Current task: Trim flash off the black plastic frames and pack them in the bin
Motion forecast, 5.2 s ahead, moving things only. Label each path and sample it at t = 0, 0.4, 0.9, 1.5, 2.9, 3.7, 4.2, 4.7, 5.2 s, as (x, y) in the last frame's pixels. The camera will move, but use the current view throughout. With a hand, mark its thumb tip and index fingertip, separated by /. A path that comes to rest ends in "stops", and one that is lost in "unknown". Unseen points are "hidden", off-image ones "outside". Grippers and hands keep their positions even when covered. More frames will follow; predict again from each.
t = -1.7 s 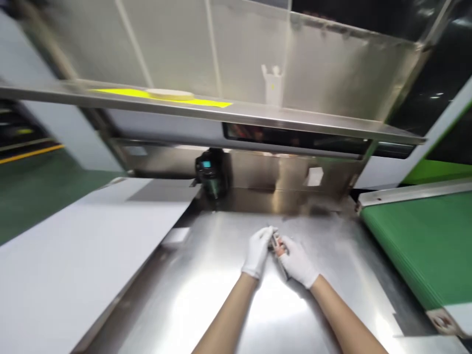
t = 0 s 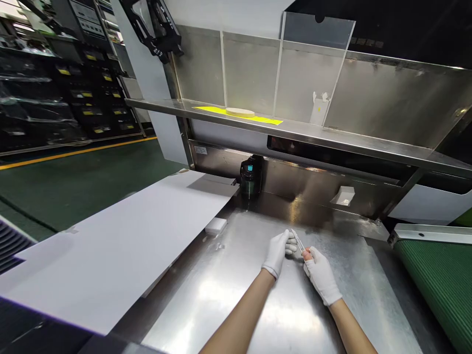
metal trimming knife: (299, 243) (295, 245) (296, 247) (294, 248) (289, 252) (289, 251) (290, 250) (290, 251) (294, 249)
left hand: (291, 226)/(294, 237) (289, 226)/(294, 236) (295, 231)/(295, 241) (293, 231)/(293, 242) (288, 231)/(291, 242) (287, 231)/(291, 242) (289, 232)/(291, 243) (288, 231)/(290, 243) (297, 235)/(293, 247)
right hand: (303, 249)/(304, 261) (299, 251)/(300, 266) (298, 252)/(297, 263) (296, 253)/(294, 263) (291, 255)/(292, 269) (291, 255)/(291, 268) (291, 256)/(290, 268) (291, 256)/(290, 268) (296, 254)/(297, 267)

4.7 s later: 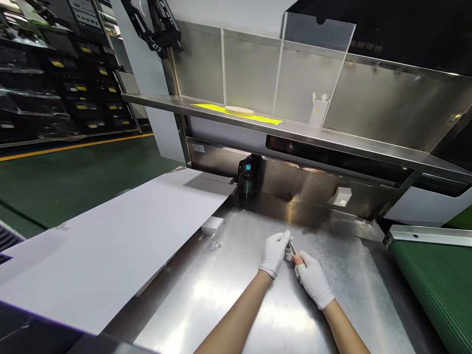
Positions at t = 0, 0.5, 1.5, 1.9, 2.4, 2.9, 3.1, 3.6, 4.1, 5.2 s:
metal trimming knife: (292, 249) (297, 247) (299, 243) (301, 245) (298, 243) (299, 242) (299, 241) (299, 241) (300, 243) (293, 251)
left hand: (291, 229)/(293, 242) (299, 234)/(296, 246) (301, 229)/(297, 237) (304, 232)/(299, 241) (297, 228)/(294, 236) (297, 226)/(294, 234) (296, 225)/(293, 234) (297, 226)/(293, 236) (298, 226)/(294, 236) (286, 230)/(293, 241)
right hand: (294, 254)/(293, 266) (299, 252)/(300, 266) (300, 252)/(297, 259) (301, 251)/(299, 257) (301, 252)/(300, 257) (302, 250)/(301, 257) (304, 250)/(301, 254) (305, 250)/(299, 245) (300, 254)/(296, 249) (296, 259)/(297, 251)

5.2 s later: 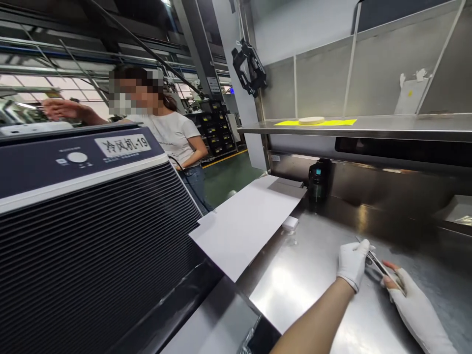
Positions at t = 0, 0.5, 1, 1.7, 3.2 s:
metal trimming knife: (378, 264) (378, 267) (378, 253) (377, 261) (401, 256)
left hand: (367, 238)/(375, 251) (369, 238)/(376, 248) (361, 232)/(369, 240) (371, 240)/(366, 235) (391, 237)/(394, 242)

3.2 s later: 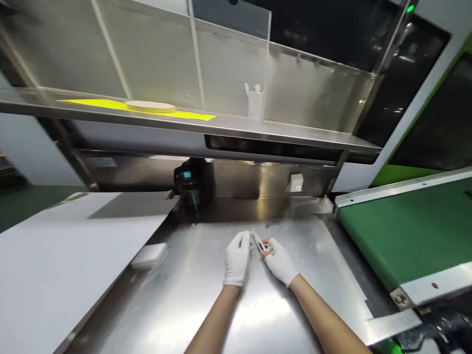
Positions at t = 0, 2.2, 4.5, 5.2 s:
metal trimming knife: (259, 243) hidden (270, 290) (270, 290)
black plastic frame: hidden outside (319, 296) (319, 296)
left hand: (249, 232)/(253, 235) (300, 247)/(295, 253) unknown
right hand: (264, 254)/(261, 246) outside outside unknown

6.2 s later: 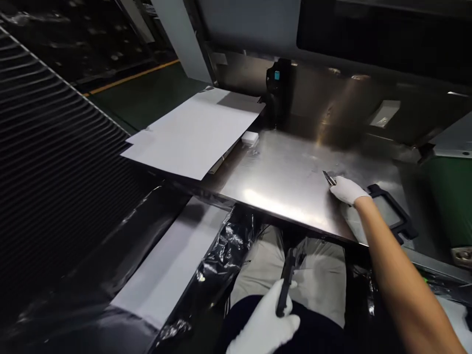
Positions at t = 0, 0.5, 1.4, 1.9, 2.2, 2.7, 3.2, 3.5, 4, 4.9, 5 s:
metal trimming knife: (330, 180) (305, 298) (303, 301) (301, 303) (305, 304) (338, 280) (322, 276) (321, 275) (319, 290) (295, 318) (295, 317)
black plastic frame: (290, 275) (289, 278) (299, 279) (299, 282) (299, 282) (299, 276) (288, 271) (286, 254) (275, 276) (273, 287) (274, 287)
left hand: (296, 325)/(296, 293) (292, 320)/(297, 293) (302, 315)/(303, 307) (304, 318)/(303, 314) (304, 316)/(301, 315) (295, 299)/(304, 293) (278, 268)/(278, 259) (298, 267)/(294, 259) (294, 307)/(286, 302) (289, 317)/(278, 316) (288, 315)/(277, 316)
right hand: (331, 187)/(329, 185) (304, 303)/(308, 327) unknown

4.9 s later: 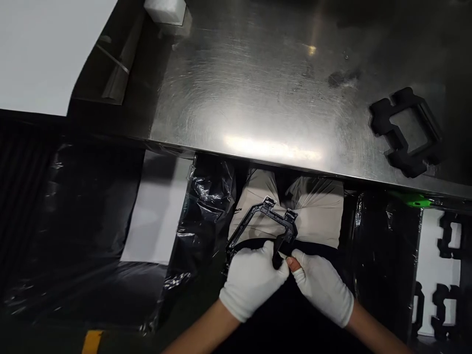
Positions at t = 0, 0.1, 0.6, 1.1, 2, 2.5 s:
metal trimming knife: (286, 258) (286, 257) (286, 254) (288, 252) (328, 146) (299, 156)
black plastic frame: (261, 234) (261, 234) (263, 233) (262, 233) (282, 120) (304, 121)
left hand: (280, 256)/(269, 256) (279, 255)/(268, 256) (281, 253)/(268, 257) (284, 253)/(269, 257) (281, 96)/(280, 144) (309, 101)/(299, 151)
right hand: (287, 258)/(293, 272) (287, 258)/(292, 272) (288, 256)/(292, 269) (288, 253)/(292, 267) (337, 157)/(327, 150) (312, 160)/(306, 151)

